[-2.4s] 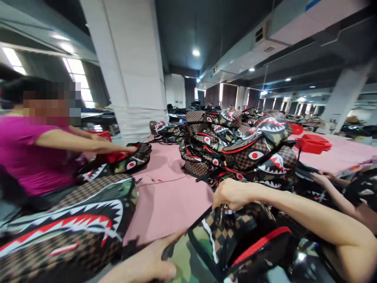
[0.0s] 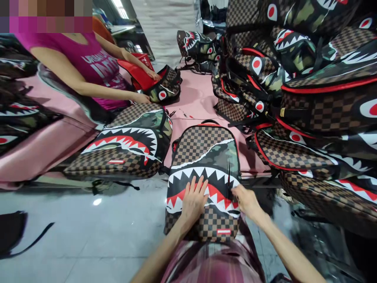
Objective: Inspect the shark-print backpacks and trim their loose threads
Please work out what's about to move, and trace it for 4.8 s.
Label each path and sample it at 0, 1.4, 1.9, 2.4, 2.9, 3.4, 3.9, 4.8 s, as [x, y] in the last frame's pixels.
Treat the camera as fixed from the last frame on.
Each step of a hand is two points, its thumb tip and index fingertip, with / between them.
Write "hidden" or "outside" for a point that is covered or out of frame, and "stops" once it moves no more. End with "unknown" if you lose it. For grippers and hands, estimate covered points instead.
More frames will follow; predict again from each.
shark-print checkered backpack: [203, 181] [196, 183] [193, 182] [196, 179] [200, 179] [197, 179] [198, 181] [198, 186]
small dark thread snips: [236, 199] [242, 151] [242, 151] [242, 151] [242, 151] [242, 151] [242, 149] hidden
left hand: [205, 195]/[206, 182] [208, 184]/[209, 180] [212, 185]/[213, 180] [201, 204]/[204, 192] [223, 250]/[227, 233] [219, 235]/[224, 228] [176, 150]/[172, 146] [158, 160]/[164, 162]
right hand: [240, 199]/[231, 196] [208, 174]/[205, 171] unknown

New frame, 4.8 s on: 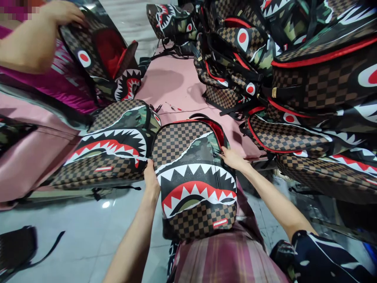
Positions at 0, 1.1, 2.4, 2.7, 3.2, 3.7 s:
shark-print checkered backpack: [196, 179] [216, 179] [201, 185] [198, 186] [203, 184] [204, 179]
small dark thread snips: hidden [251, 142] [240, 151] [229, 151] [229, 147] [231, 114]
left hand: [149, 160]/[157, 160] [176, 158]/[173, 174] [167, 164]/[163, 171] [166, 164]/[161, 172] [169, 163]/[164, 171] [167, 127]/[168, 137]
right hand: [221, 154]/[221, 152] [242, 146]/[246, 146] [231, 154]/[237, 155] [222, 157]/[228, 158] [221, 155]/[228, 157] [221, 118]/[225, 123]

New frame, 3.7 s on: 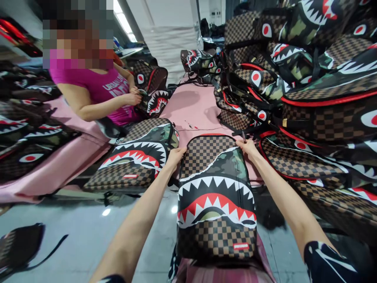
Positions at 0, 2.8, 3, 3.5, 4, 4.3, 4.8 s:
shark-print checkered backpack: [216, 198] [218, 202] [215, 203] [221, 210] [221, 226] [212, 229] [211, 231]
small dark thread snips: [244, 138] hidden [256, 152] hidden hidden hidden hidden
left hand: [188, 146]/[187, 154] [208, 187]/[206, 183] [208, 186]/[206, 184] [182, 192]/[190, 193] [180, 184]/[182, 182] [219, 203]/[211, 190] [206, 230]/[200, 219]
right hand: [235, 142]/[238, 146] [220, 143]/[219, 145] [249, 154]/[244, 154] [261, 192]/[254, 191] [252, 212]/[245, 191] [248, 228]/[234, 208] [252, 234]/[226, 221]

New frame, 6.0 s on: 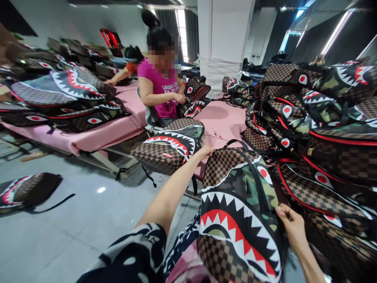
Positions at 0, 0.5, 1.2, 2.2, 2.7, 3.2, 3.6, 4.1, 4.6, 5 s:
shark-print checkered backpack: [240, 216] [239, 210] [238, 205] [234, 206] [253, 222] [249, 221] [248, 215] [244, 211] [245, 210] [243, 205]
small dark thread snips: hidden hidden hidden [284, 227] [273, 237] [270, 247] [267, 256] [261, 264] [256, 271] [255, 239]
right hand: [276, 209]/[280, 218] [272, 192]/[274, 197] [273, 200]/[272, 197] [275, 214]/[272, 211] [268, 239]/[264, 230] [257, 246]/[259, 246] [263, 246]/[258, 251] [251, 259]/[240, 249] [254, 259]/[240, 255] [254, 237]/[243, 229]

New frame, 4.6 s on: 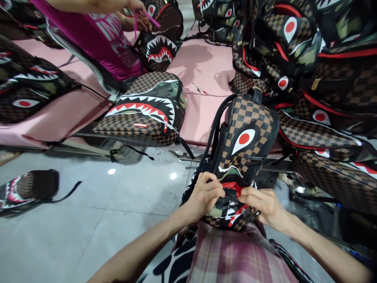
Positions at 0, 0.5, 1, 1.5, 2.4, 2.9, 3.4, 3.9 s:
shark-print checkered backpack: [240, 164] [237, 160] [208, 165] [248, 168] [234, 172] [232, 174] [237, 165] [233, 161]
small dark thread snips: [253, 210] [252, 187] hidden hidden [249, 178] [250, 181] [255, 203] hidden
left hand: [219, 190]/[221, 199] [228, 177]/[227, 175] unknown
right hand: [252, 201]/[238, 201] [250, 185]/[239, 181] [248, 157]/[244, 160] [291, 202]/[271, 185] [249, 176]/[243, 171] [240, 181]/[245, 184] [253, 194]/[242, 194] [245, 197]/[237, 196]

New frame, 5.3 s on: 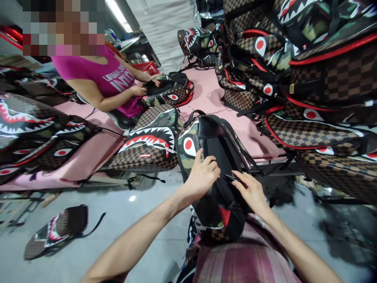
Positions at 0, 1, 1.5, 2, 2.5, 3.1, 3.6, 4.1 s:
shark-print checkered backpack: [215, 175] [217, 177] [216, 177] [218, 175] [218, 189] [214, 118] [206, 111] [212, 113]
small dark thread snips: [231, 178] [226, 177] [223, 178] [236, 183] [242, 144] [262, 131] [235, 130] [245, 88]
left hand: [220, 172]/[217, 173] [219, 171]/[216, 173] [217, 171]/[215, 173] [174, 142]/[189, 161] unknown
right hand: [234, 182]/[231, 173] [225, 178]/[226, 178] [224, 179]/[224, 178] [232, 187]/[231, 183] [233, 142]/[238, 151] [247, 131]/[249, 124] [231, 114]/[217, 103] [252, 86]/[234, 74]

